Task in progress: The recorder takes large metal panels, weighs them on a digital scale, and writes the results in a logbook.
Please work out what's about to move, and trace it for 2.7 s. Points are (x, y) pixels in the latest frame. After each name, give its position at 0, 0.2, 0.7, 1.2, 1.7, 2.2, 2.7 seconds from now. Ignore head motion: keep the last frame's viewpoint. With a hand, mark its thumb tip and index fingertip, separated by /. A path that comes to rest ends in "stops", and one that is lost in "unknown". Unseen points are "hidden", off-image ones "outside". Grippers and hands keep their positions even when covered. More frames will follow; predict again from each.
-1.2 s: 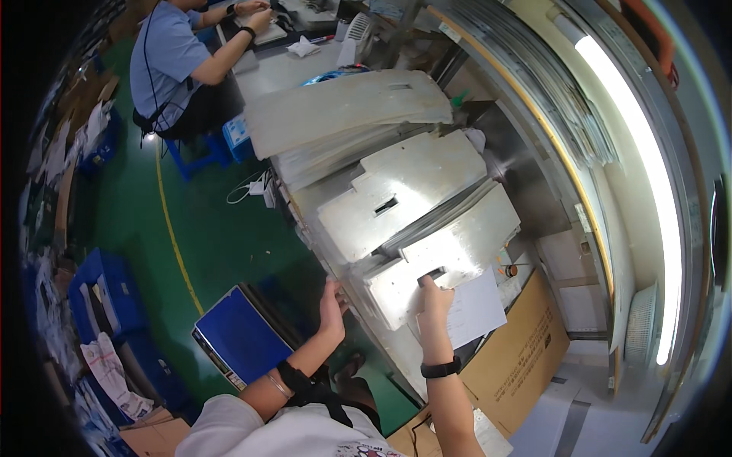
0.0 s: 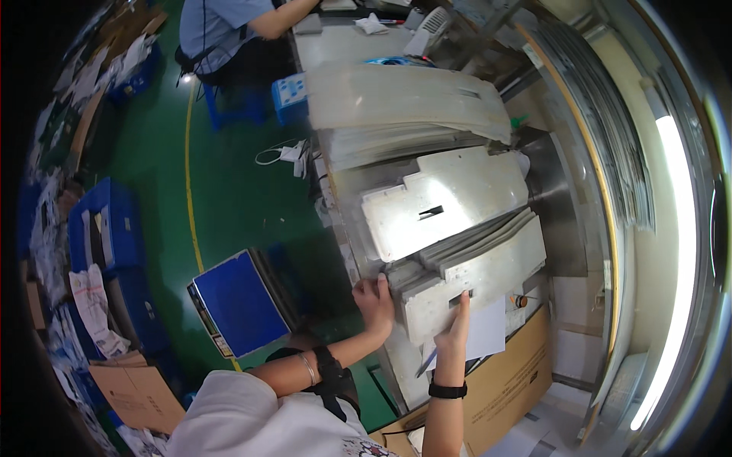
stack of slotted metal panels: (469, 278) (469, 277) (470, 278) (470, 271) (462, 271) (449, 272) (433, 276)
left hand: (382, 278)/(374, 279) (385, 279)/(375, 283) (376, 273)/(369, 274) (375, 269)/(384, 272) (372, 281)/(396, 278) (353, 275)/(378, 276) (335, 283)/(362, 290)
right hand: (466, 292)/(453, 286) (469, 293)/(456, 286) (470, 292)/(456, 285) (452, 285)/(442, 282) (435, 292)/(433, 291) (504, 266)/(493, 269) (461, 324)/(461, 329)

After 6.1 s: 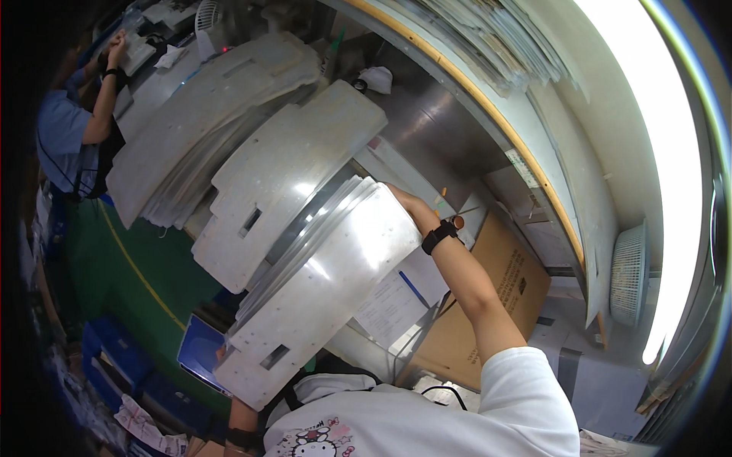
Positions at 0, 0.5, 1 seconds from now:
stack of slotted metal panels: (320, 288) (320, 287) (331, 302)
right hand: (361, 193)/(353, 199) (364, 187)/(355, 199) (380, 191)/(367, 202)

